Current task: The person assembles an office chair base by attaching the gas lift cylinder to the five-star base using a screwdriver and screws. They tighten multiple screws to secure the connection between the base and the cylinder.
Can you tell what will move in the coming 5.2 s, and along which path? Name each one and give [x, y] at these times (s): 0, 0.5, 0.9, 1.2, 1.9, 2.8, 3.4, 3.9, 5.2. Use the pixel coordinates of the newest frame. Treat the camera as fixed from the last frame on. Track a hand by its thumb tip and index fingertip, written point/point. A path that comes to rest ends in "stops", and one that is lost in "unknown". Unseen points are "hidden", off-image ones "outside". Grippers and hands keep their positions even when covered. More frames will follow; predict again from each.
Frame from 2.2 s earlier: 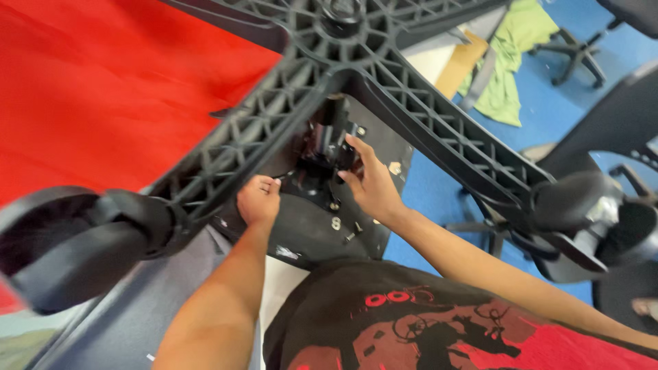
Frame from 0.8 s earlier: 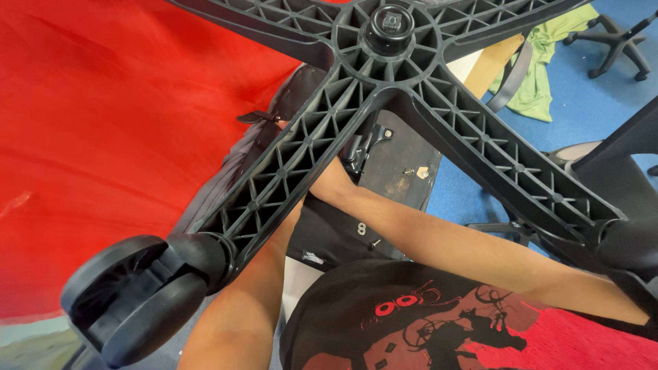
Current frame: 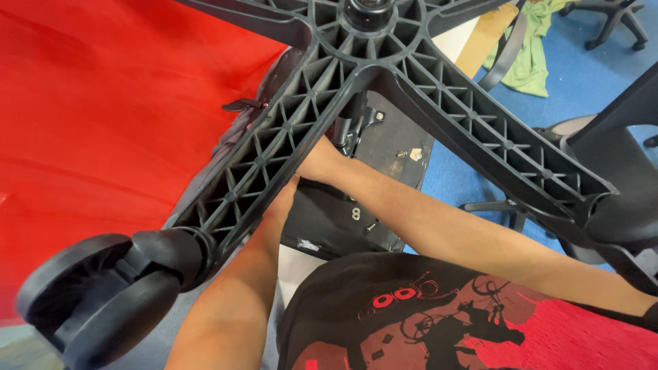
small black hex key: hidden [283, 178] [283, 170] [290, 172] [297, 167] [282, 177] [285, 180] [287, 182] hidden
left hand: [299, 170]/[286, 163] [298, 171]/[286, 173] [294, 170]/[287, 169] [297, 175]/[290, 171] [298, 174]/[292, 171] [296, 173]/[284, 176] [281, 174]/[274, 175] [296, 178]/[288, 180] [298, 174]/[281, 176]
right hand: [276, 153]/[271, 143] [280, 162]/[284, 156] [274, 143]/[274, 132] [279, 130]/[265, 100] [275, 109]/[273, 111] [237, 151]/[231, 148] [235, 199]/[224, 194] [229, 154]/[214, 146] [235, 139]/[234, 129]

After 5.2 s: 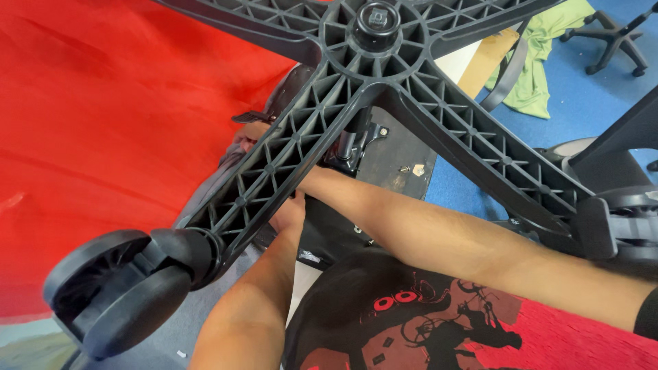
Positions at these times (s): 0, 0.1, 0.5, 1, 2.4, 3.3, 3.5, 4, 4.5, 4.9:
right hand: [242, 148]/[241, 139] [243, 152]/[242, 147] [250, 164]/[249, 158] [278, 177]/[279, 176] [276, 175]/[268, 165] [283, 171]/[277, 167] [287, 167]/[284, 168] [280, 172]/[277, 172] [282, 168]/[279, 166] [271, 181]/[266, 176]

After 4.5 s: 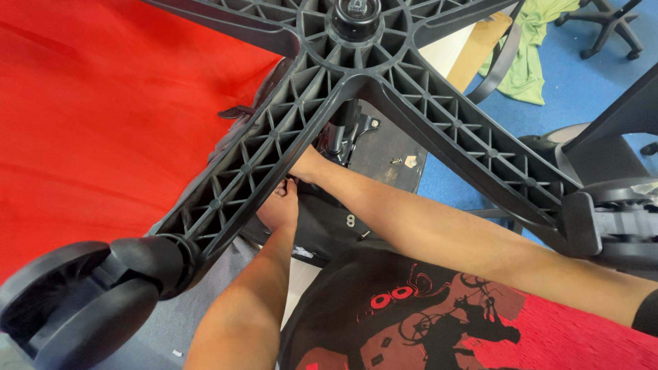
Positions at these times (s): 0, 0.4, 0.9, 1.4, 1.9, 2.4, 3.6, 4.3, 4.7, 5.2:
right hand: [272, 165]/[270, 163] [261, 178]/[256, 173] [271, 177]/[272, 179] [277, 155]/[279, 154] [278, 154]/[279, 161] [267, 163]/[268, 164] [272, 151]/[272, 151] [272, 147]/[274, 153] [266, 168]/[269, 165] [276, 144]/[270, 134]

